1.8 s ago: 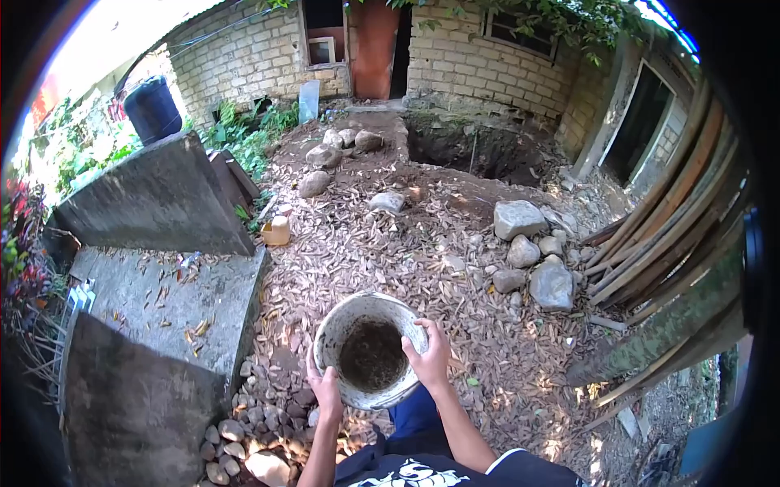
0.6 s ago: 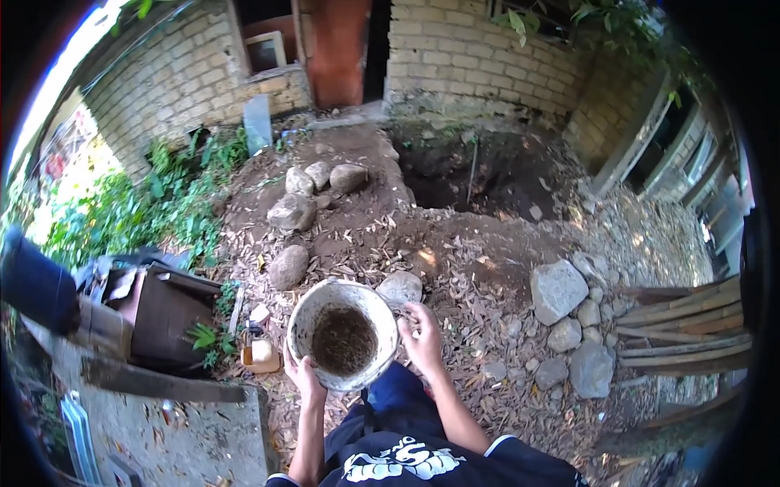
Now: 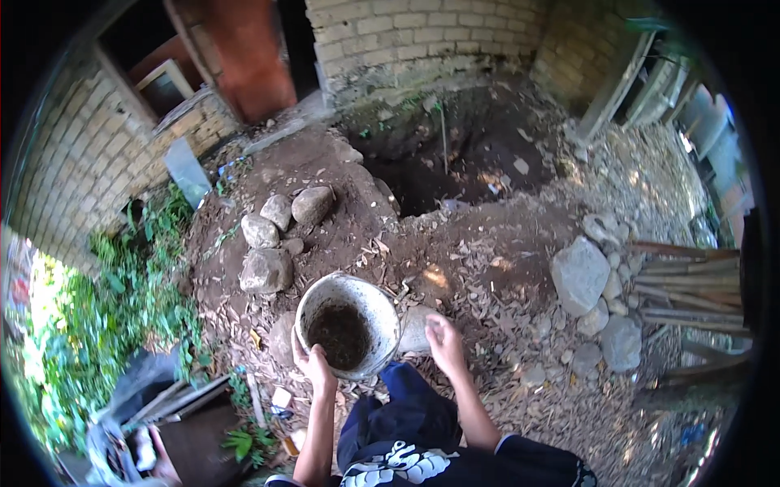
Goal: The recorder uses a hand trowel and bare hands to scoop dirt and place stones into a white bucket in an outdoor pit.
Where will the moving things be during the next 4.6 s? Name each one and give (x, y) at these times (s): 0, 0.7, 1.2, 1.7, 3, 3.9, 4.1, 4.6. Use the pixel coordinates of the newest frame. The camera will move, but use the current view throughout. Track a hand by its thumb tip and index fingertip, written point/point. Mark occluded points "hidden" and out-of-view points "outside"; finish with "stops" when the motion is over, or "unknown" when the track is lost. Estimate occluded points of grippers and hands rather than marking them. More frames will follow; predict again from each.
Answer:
white plastic bucket: (347, 325) (358, 214) (370, 236) (391, 243) (366, 248) stops
metal hand trowel: hidden (404, 298) (404, 298) (405, 295) (422, 256) (437, 249) (398, 263) (438, 250)
left hand: (319, 350)/(293, 326) (338, 206)/(343, 187) (355, 228)/(361, 216) (376, 233)/(383, 218) (362, 240)/(366, 225) (364, 237)/(370, 231) stops
right hand: (427, 325)/(430, 315) (424, 270)/(433, 266) (402, 277)/(411, 276) (401, 305)/(416, 299) (411, 266)/(417, 264) (428, 261)/(434, 259) (392, 276)/(397, 274) (429, 258)/(436, 259)

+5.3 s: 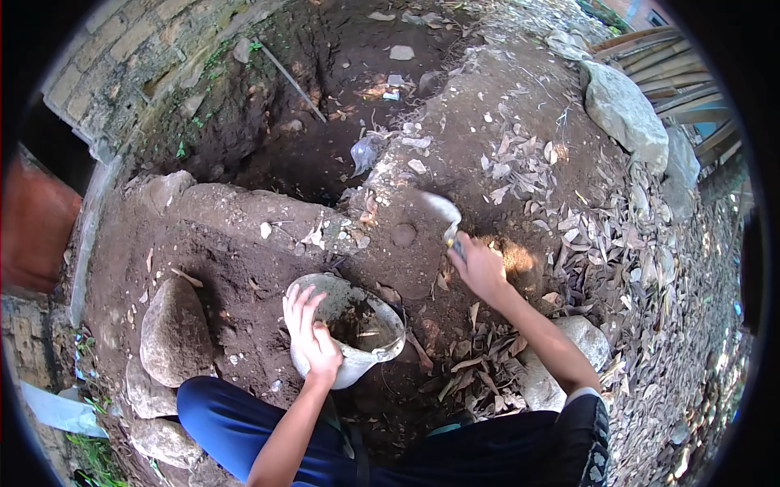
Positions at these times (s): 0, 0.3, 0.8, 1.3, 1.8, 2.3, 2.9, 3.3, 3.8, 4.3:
metal hand trowel: (448, 219) (427, 244) (453, 229) (400, 309) (440, 247) (463, 225) (404, 302) (468, 249) (451, 248) (447, 250)
right hand: (449, 254)/(458, 244) (432, 282)/(441, 269) (451, 266)/(460, 257) (424, 342)/(430, 322) (450, 283)/(457, 270) (465, 258)/(471, 245) (430, 340)/(431, 324) (471, 280)/(481, 271) (461, 292)/(466, 274) (455, 291)/(460, 273)

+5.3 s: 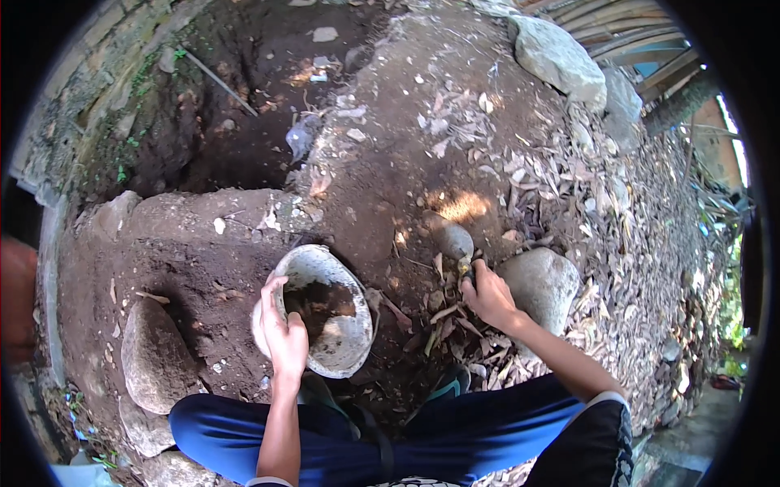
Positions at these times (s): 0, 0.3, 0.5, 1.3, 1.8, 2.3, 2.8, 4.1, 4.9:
metal hand trowel: (458, 247) (456, 294) (427, 300) (416, 310) (421, 316) (393, 335) (406, 316) (346, 323) (376, 308)
left hand: (290, 320)/(285, 280) (301, 317)/(295, 276) (300, 316)/(290, 276) (304, 314)/(295, 278) (308, 309)/(297, 276) (306, 310)/(297, 277) (308, 306)/(297, 274) (299, 300)/(287, 275) (296, 300)/(286, 279)
right hand: (463, 283)/(475, 273) (443, 320)/(451, 322) (411, 329)/(421, 330) (401, 341)/(407, 342) (407, 336)/(415, 339) (384, 367)/(392, 365) (394, 341)/(403, 342) (364, 361)/(373, 352) (383, 349)/(391, 338)

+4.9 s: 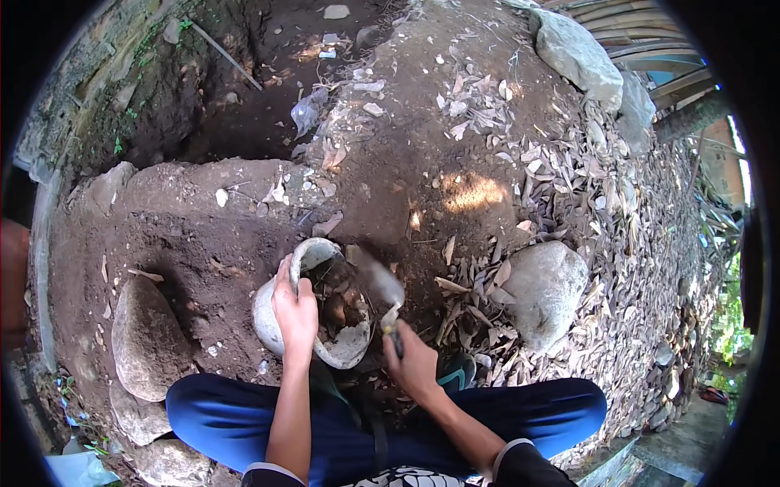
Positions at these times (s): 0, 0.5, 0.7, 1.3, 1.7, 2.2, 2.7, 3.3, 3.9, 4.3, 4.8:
white plastic bucket: (317, 304) (317, 303) (317, 303) (318, 302) (316, 303) (387, 264) (473, 229) (472, 224) (491, 232) (520, 211) (538, 172)
metal hand trowel: (386, 291) (384, 300) (366, 304) (390, 283) (380, 279) (499, 223) (538, 225) (513, 226) (553, 267) (555, 233) (592, 248)
left hand: (303, 280)/(292, 257) (309, 285)/(293, 255) (309, 288)/(296, 254) (307, 281)/(296, 249) (301, 288)/(296, 255) (331, 288)/(304, 236) (405, 219)/(400, 186) (436, 210)/(430, 181) (466, 212)/(477, 185) (507, 188)/(516, 158) (524, 136)/(527, 128)
right hand: (392, 335)/(400, 324) (378, 336)/(388, 328) (369, 351)/(376, 337) (392, 322)/(398, 314) (381, 326)/(393, 320) (481, 275)/(482, 270) (534, 252)/(533, 257) (508, 254)/(513, 258) (549, 296)/(558, 297) (562, 272)/(560, 273) (600, 264)/(595, 265)

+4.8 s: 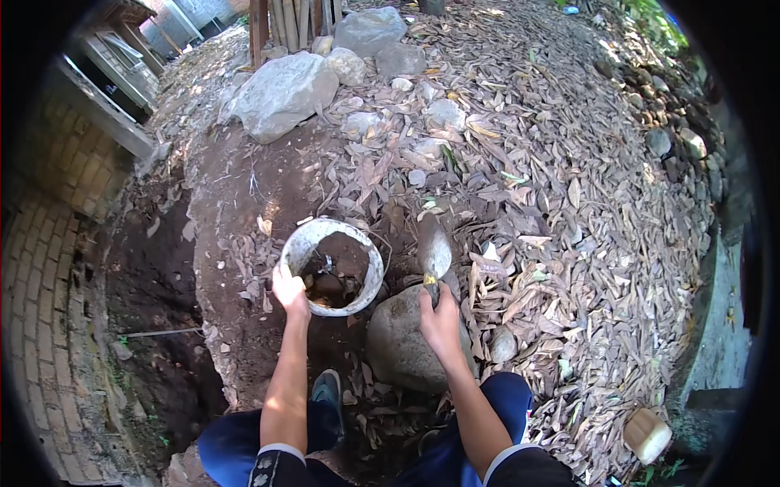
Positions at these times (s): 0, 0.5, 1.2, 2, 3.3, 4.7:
white plastic bucket: (331, 267) (351, 265) (349, 262) (343, 272) (345, 268) (338, 271)
metal hand trowel: (434, 256) (472, 269) (465, 230) (462, 236) (458, 229) (435, 212)
left hand: (289, 270)/(287, 259) (329, 243)/(306, 226) (328, 250)/(320, 231) (316, 257)/(299, 244) (320, 252)/(308, 243) (304, 264)/(296, 250)
right hand: (425, 289)/(435, 283) (460, 301)/(473, 296) (463, 257)/(473, 250) (400, 227)/(405, 198) (475, 268)/(489, 264) (421, 283)/(420, 263)

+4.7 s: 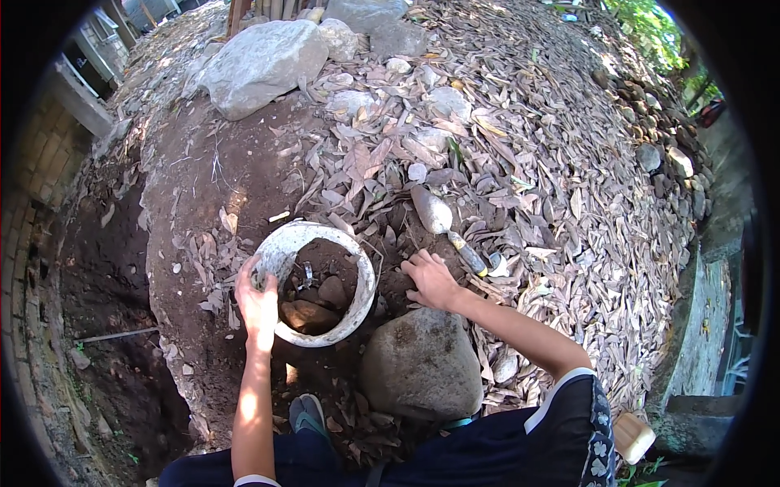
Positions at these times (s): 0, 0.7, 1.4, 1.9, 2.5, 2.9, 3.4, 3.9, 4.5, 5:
white plastic bucket: (312, 284) (317, 283) (328, 283) stops
metal hand trowel: (439, 219) (439, 219) (439, 219) (439, 219) (439, 219) (439, 219) (438, 216) (453, 238) (461, 244) (432, 247)
small brown stone: hidden hidden (417, 257) (364, 261) (293, 267) stops
left hand: (270, 275)/(259, 257) (273, 271)/(264, 255) (295, 270)/(285, 252) (300, 274)/(296, 258) (321, 296)/(312, 279) (319, 295)/(312, 278) (322, 295)/(317, 276) (319, 294)/(316, 279) (328, 292)/(323, 277) (317, 295)/(314, 280)
right hand: (409, 295)/(408, 272) (407, 287)/(410, 271) (411, 273)/(427, 254) (448, 255)/(449, 241) (450, 273)/(432, 257) (452, 275)/(432, 258) (460, 252)/(468, 240) (457, 274)/(469, 265) (469, 271)/(477, 272) (449, 274)/(458, 270)

